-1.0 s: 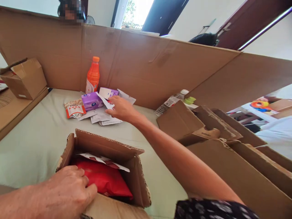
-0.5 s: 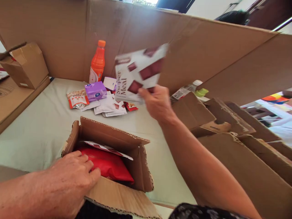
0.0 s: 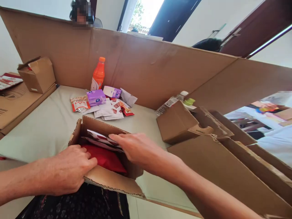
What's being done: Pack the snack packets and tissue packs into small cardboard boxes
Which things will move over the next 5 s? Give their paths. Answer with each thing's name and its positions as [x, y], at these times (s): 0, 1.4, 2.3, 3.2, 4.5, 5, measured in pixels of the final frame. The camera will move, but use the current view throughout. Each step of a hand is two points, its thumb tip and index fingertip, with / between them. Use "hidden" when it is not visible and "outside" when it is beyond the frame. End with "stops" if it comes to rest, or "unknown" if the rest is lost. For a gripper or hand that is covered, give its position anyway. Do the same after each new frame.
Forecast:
taped cardboard box: [105, 155] [105, 148] [104, 149] [95, 146] [13, 94] hidden
left hand: [81, 171]/[89, 173] [78, 149]/[82, 135] [79, 149]/[90, 138] [70, 163]/[75, 146] [7, 98]/[2, 91] unknown
right hand: [124, 142]/[111, 144] [131, 156]/[122, 150] [127, 176]/[123, 151] [120, 153]/[112, 139] [54, 124]/[48, 119] [110, 133]/[106, 131]

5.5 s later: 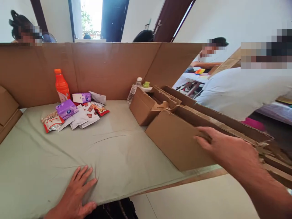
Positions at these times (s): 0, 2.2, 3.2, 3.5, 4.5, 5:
small cardboard box with torn flap: hidden [90, 149] [86, 148] [82, 148] [82, 148] [78, 150]
purple tissue pack: [67, 109] [68, 113] [84, 112] [107, 127] [111, 104] [63, 152]
left hand: [93, 203]/[97, 180] [51, 166]/[56, 168] [48, 170]/[55, 171] [51, 167]/[56, 168] [50, 168]/[57, 169] [52, 169]/[58, 169]

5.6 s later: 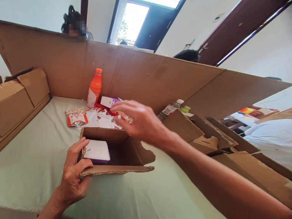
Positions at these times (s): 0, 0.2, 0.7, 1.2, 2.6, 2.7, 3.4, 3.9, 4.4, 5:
small cardboard box with torn flap: [114, 152] [115, 154] [116, 152] [114, 152] [111, 151] [113, 152] [114, 152] [110, 154] [108, 154] [49, 164]
purple tissue pack: [109, 102] [110, 102] [111, 101] [145, 117] [123, 148] [123, 148] [123, 148] hidden hidden hidden
left hand: [84, 167]/[93, 170] [85, 167]/[94, 168] [87, 164]/[94, 165] [85, 162]/[93, 165] [83, 164]/[93, 160] [81, 164]/[86, 153] [89, 158]/[90, 144] [88, 153]/[89, 138] [89, 158]/[93, 146] [25, 196]/[23, 182]
right hand: [114, 117]/[108, 114] [116, 106]/[113, 97] [113, 104]/[112, 94] [172, 133]/[159, 101] [129, 146]/[122, 133] [148, 142]/[142, 131] [134, 162]/[135, 142] [128, 149]/[119, 139] [129, 149]/[121, 143] [76, 137]/[72, 126]

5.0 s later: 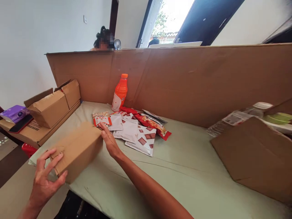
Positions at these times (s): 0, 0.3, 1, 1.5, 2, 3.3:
small cardboard box with torn flap: [78, 149] [76, 120] [82, 102] hidden hidden [94, 98]
small cardboard box with barcode: [253, 158] [253, 158] [253, 158] [253, 158] outside [174, 177]
left hand: [63, 166]/[63, 155] [72, 126]/[70, 121] [83, 107]/[77, 101] unknown
right hand: [100, 133]/[97, 124] [92, 152]/[89, 141] [93, 155]/[88, 148] [88, 148]/[87, 143] [241, 136]/[259, 123] [198, 217]/[186, 192]

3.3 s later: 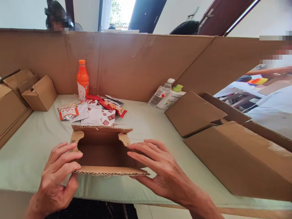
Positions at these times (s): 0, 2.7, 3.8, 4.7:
small cardboard box with barcode: [104, 151] [107, 150] [111, 156] [117, 163]
red snack bag: [114, 108] [205, 94] [106, 160] [106, 160]
white Super Meal packet: [82, 111] [82, 111] [82, 111] [89, 112]
left hand: [72, 169]/[81, 171] [88, 164]/[83, 172] [82, 171]/[81, 179] [81, 167]/[81, 175]
right hand: [133, 171]/[125, 157] [150, 132]/[146, 127] [120, 126]/[113, 126] [95, 109]/[94, 110]

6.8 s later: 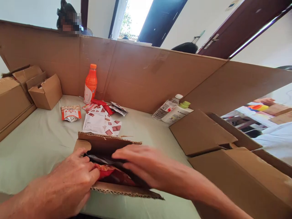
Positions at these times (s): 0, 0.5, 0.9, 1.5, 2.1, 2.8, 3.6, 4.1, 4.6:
white Super Meal packet: [104, 160] [114, 158] [114, 158] [114, 158] hidden hidden hidden hidden hidden
white Super Meal packet: [94, 123] [95, 123] [100, 111] [119, 139] [98, 155] [102, 153] hidden hidden hidden
left hand: [93, 185]/[101, 182] [92, 178]/[97, 174] [88, 190]/[103, 175] [88, 196]/[103, 169] [87, 199]/[97, 178] [75, 197]/[94, 172] unknown
right hand: [125, 162]/[117, 165] [102, 124]/[103, 122] [106, 116]/[107, 116] [143, 148]/[132, 147] [117, 163]/[111, 163] [123, 156]/[114, 155] [118, 122]/[119, 125] [121, 122]/[120, 125] [120, 124]/[120, 127]

